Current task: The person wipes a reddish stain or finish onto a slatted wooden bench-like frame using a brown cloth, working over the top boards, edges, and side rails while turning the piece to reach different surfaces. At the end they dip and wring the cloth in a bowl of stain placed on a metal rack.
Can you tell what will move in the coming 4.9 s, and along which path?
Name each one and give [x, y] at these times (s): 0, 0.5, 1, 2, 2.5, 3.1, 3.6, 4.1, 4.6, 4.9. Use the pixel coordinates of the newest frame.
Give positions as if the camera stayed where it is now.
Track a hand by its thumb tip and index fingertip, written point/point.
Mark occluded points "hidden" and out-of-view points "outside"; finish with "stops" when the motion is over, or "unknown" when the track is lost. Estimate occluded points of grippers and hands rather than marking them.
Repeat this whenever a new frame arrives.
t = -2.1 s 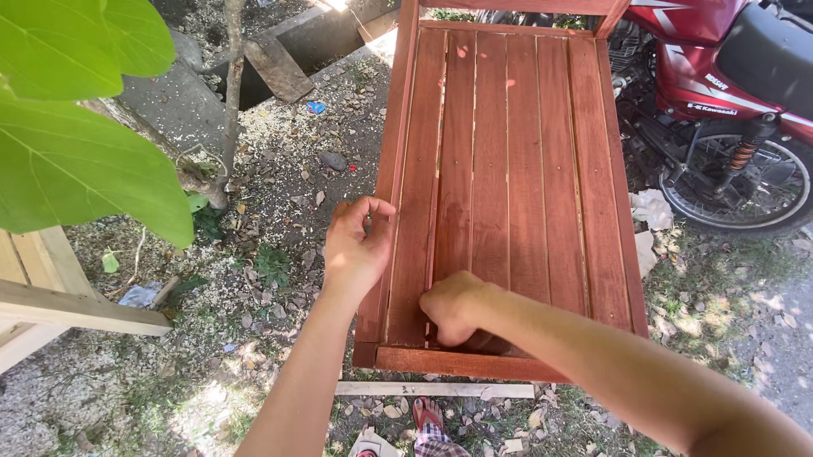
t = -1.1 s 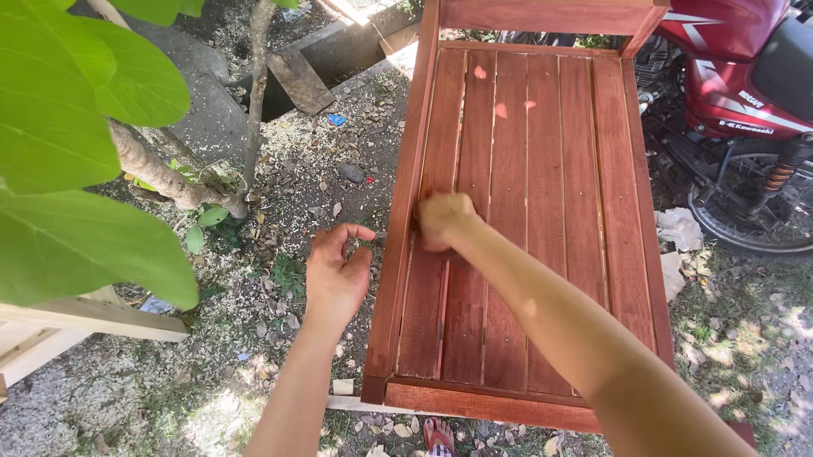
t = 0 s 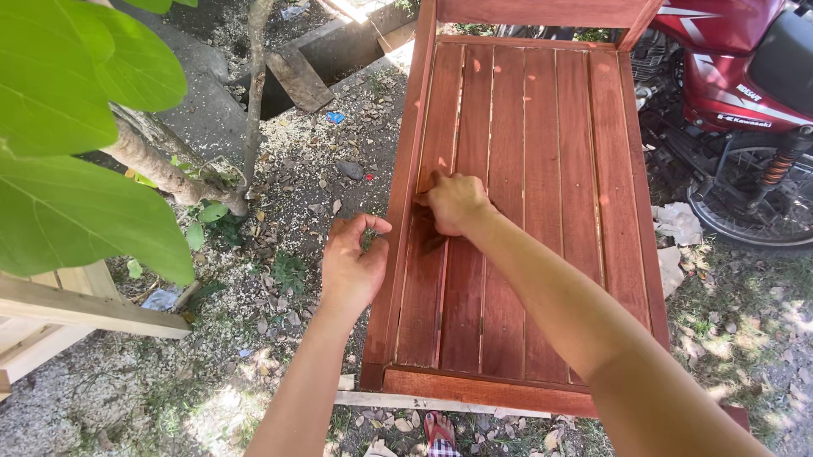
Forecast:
brown cloth: [432, 223] [439, 324] [425, 304] [480, 160] [464, 165] [461, 346] [481, 289] [456, 340] [507, 261] [507, 244]
left hand: [378, 243]/[384, 229] [384, 252]/[394, 234] [371, 261]/[382, 241] [362, 251]/[366, 230] [379, 242]/[384, 225] [395, 237]/[401, 223] [457, 252]/[458, 218] [436, 270]/[468, 269] [476, 220]/[488, 210] [490, 202]/[501, 198]
right hand: [440, 219]/[414, 201] [432, 335]/[396, 338] [435, 306]/[402, 301] [466, 138]/[453, 116] [460, 196]/[458, 147] [481, 373]/[443, 351] [477, 314]/[474, 254] [452, 328]/[463, 284] [514, 274]/[542, 229] [533, 231]/[544, 208]

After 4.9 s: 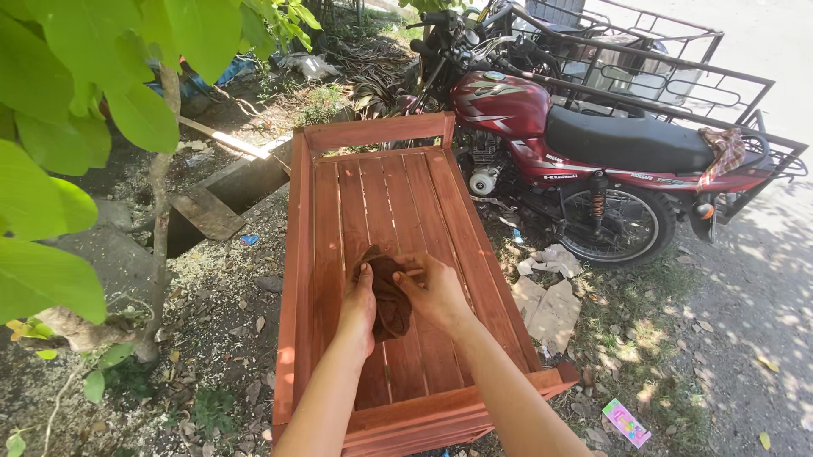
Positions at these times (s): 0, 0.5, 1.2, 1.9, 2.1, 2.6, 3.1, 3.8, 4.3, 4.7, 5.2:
brown cloth: [385, 294] [396, 293] [359, 259] [396, 278] [392, 278] [388, 274] [389, 278] [366, 287] [355, 305] [352, 325] [351, 324]
left hand: [364, 266]/[376, 263] [374, 265]/[387, 262] [276, 251]/[274, 240] [296, 255]/[290, 243] [297, 255]/[292, 244] [297, 256]/[292, 245] [296, 256]/[292, 245] [289, 260]/[278, 251] [258, 300]/[253, 293] [273, 322]/[272, 314] [272, 325]/[273, 319]
right hand: [395, 277]/[400, 260] [408, 268]/[417, 267] [351, 203]/[355, 205] [319, 254]/[325, 251] [322, 265]/[327, 263] [317, 237]/[318, 232] [323, 247]/[322, 245] [320, 327]/[332, 324] [339, 396]/[340, 389] [338, 407]/[335, 401] [338, 403]/[335, 405]

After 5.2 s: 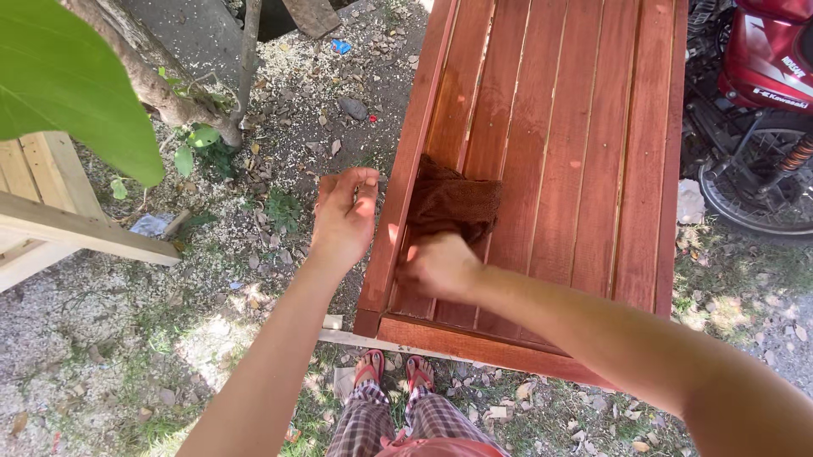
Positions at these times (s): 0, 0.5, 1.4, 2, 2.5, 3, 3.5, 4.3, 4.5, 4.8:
brown cloth: [451, 207] [459, 192] [496, 121] [517, 87] [725, 74] [725, 84] [638, 48] [488, 51] [488, 53] [474, 42]
left hand: [371, 184]/[372, 175] [393, 141]/[386, 125] [422, 100]/[407, 78] [415, 89]/[405, 77] [429, 91]/[419, 58] [558, 90]/[541, 68] [435, 65]/[413, 52] [352, 71]/[341, 50] [362, 37]/[350, 22] [368, 18]/[349, 14]
right hand: [412, 284]/[408, 283] [413, 237]/[412, 229] [434, 109]/[434, 108] [562, 26]/[554, 26] outside outside outside [386, 66]/[383, 65] [383, 81]/[381, 79] [399, 14]/[398, 13]

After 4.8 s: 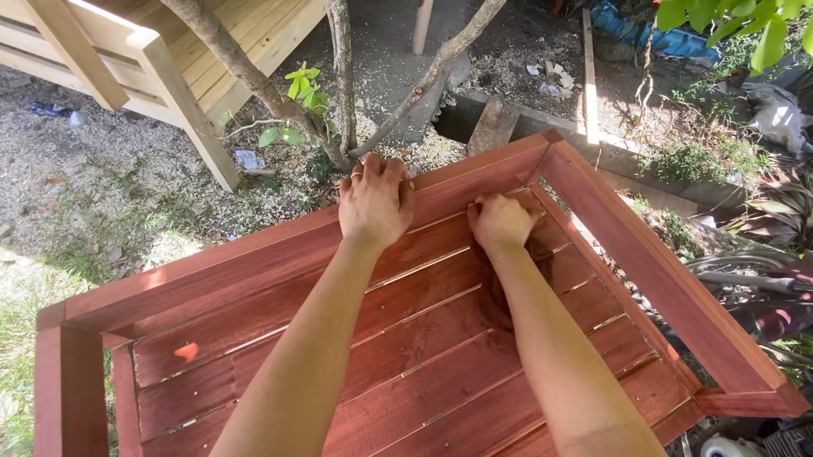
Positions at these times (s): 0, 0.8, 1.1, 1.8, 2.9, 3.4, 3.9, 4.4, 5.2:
brown cloth: [514, 279] [519, 281] [518, 277] [504, 287] [510, 284] [501, 275] [498, 277] [493, 280] [554, 283]
left hand: [407, 186]/[397, 173] [416, 198]/[405, 179] stops
right hand: [470, 206]/[475, 205] [424, 233]/[436, 213] [445, 227]/[440, 219] [406, 233]/[409, 225] [428, 223]/[442, 211] [503, 194]/[519, 186] [499, 198]/[511, 190] [483, 205]/[486, 201] [580, 195]/[592, 192]

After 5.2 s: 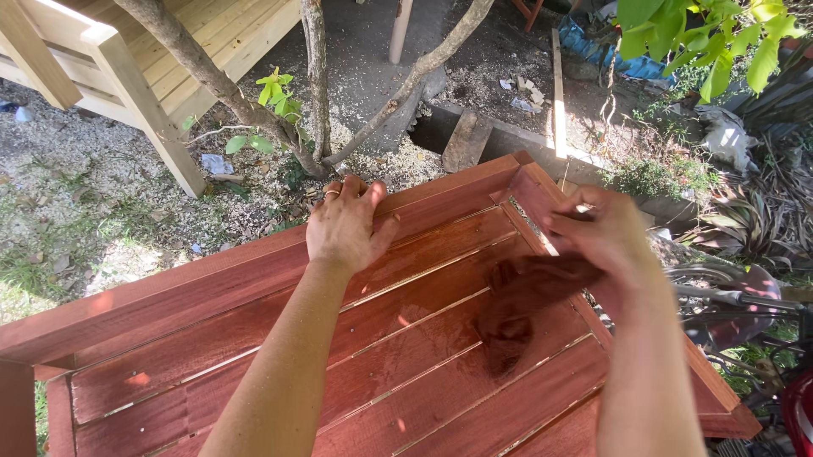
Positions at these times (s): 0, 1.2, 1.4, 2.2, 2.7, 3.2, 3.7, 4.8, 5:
brown cloth: [523, 302] [542, 322] [541, 315] [535, 312] [532, 309] [537, 310] [495, 308] [543, 306] [540, 293]
right hand: [548, 217]/[560, 214] [480, 220]/[481, 218] [484, 215]/[492, 210] [491, 211]/[489, 202] [487, 217]/[486, 213] [486, 211]/[500, 202] [378, 277]/[377, 264] [489, 254]/[490, 235] [498, 233]/[502, 212]

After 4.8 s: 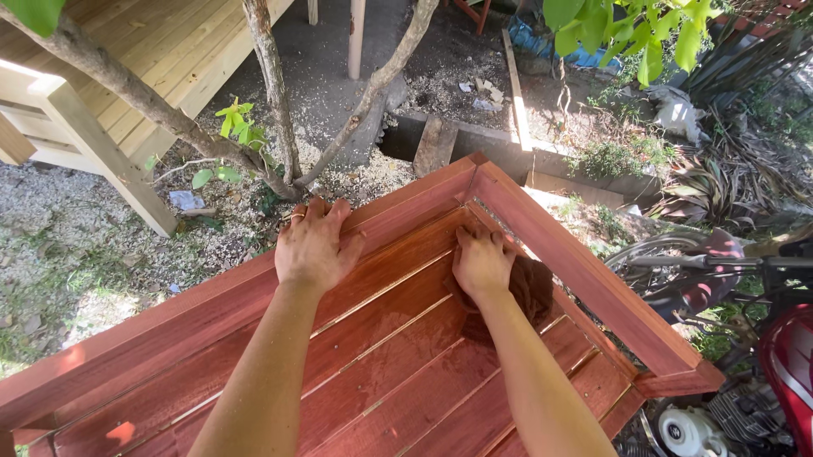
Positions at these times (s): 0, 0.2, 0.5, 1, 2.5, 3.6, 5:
brown cloth: [518, 292] [515, 280] [515, 286] [490, 298] [360, 352] [357, 343] [264, 290]
left hand: [358, 234]/[340, 214] [358, 237]/[339, 220] [358, 236]/[341, 216] [359, 233]/[342, 211] [225, 356]/[230, 337] [263, 331]/[256, 311] [195, 403]/[186, 374]
right hand: [461, 249]/[460, 232] [467, 228]/[468, 208] [456, 245]/[471, 219] [427, 280]/[439, 258] [257, 368]/[278, 352] [284, 380]/[279, 330] [300, 290]/[282, 268]

